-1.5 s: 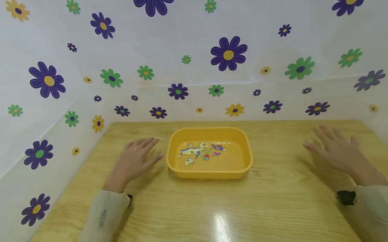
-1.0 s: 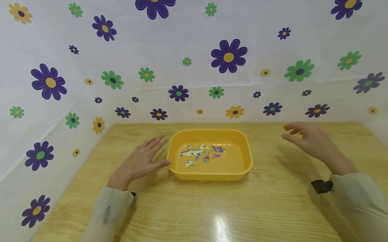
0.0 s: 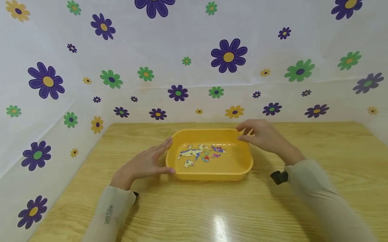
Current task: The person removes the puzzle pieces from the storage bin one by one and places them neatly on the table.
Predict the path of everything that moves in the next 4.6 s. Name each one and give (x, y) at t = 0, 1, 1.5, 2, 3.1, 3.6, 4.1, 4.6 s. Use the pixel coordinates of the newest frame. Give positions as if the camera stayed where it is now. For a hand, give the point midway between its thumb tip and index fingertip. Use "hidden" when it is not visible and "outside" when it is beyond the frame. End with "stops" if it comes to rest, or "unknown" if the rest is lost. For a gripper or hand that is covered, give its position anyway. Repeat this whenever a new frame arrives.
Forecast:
purple cartoon puzzle piece: (218, 149) (218, 149) (218, 149) (218, 149) (218, 147) (220, 144) (224, 138) (237, 134)
right hand: (237, 134) (223, 145) (224, 147) (222, 149) (223, 150) (224, 146) (227, 141) (239, 138)

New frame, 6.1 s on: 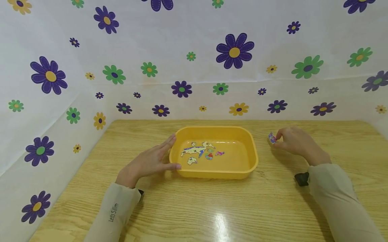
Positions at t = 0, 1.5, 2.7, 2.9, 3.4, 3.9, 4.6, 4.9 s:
right hand: (274, 144) (244, 133) (219, 128) (217, 129) (218, 142) (220, 151) stops

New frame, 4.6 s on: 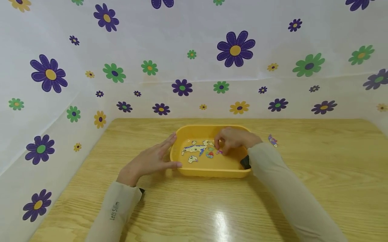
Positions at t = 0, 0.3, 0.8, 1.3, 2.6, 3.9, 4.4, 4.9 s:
small pink puzzle piece: (220, 152) (220, 152) (219, 151) (218, 150) (217, 132) (256, 126) (277, 131) (287, 135)
right hand: (222, 151) (221, 152) (221, 150) (220, 149) (219, 132) (255, 128) (275, 133) (286, 137)

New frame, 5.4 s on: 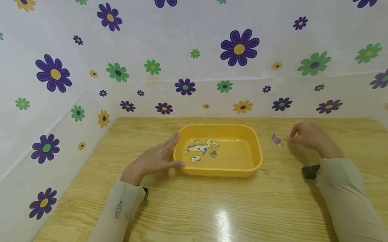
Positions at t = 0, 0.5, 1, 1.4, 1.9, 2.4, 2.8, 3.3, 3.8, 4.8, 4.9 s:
right hand: (288, 139) (289, 136) (269, 124) (252, 118) (235, 117) (218, 121) (209, 131) (211, 146) (213, 152) stops

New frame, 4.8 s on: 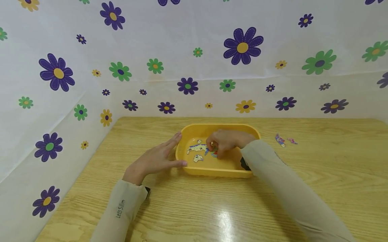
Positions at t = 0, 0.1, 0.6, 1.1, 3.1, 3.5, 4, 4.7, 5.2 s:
round red and blue puzzle piece: (214, 154) (214, 154) (213, 153) (212, 141) (262, 129) (276, 131) (289, 135) (299, 139) (303, 141)
right hand: (217, 153) (217, 153) (215, 152) (216, 142) (263, 131) (275, 132) (287, 137) (298, 140) (303, 139)

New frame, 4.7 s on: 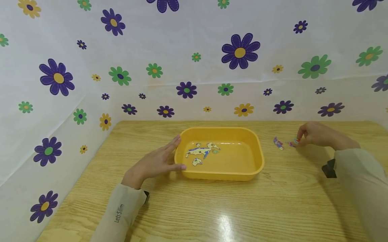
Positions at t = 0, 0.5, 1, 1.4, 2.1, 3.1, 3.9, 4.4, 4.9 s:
right hand: (296, 143) (300, 141) (287, 128) (268, 121) (244, 120) (216, 134) (216, 148) stops

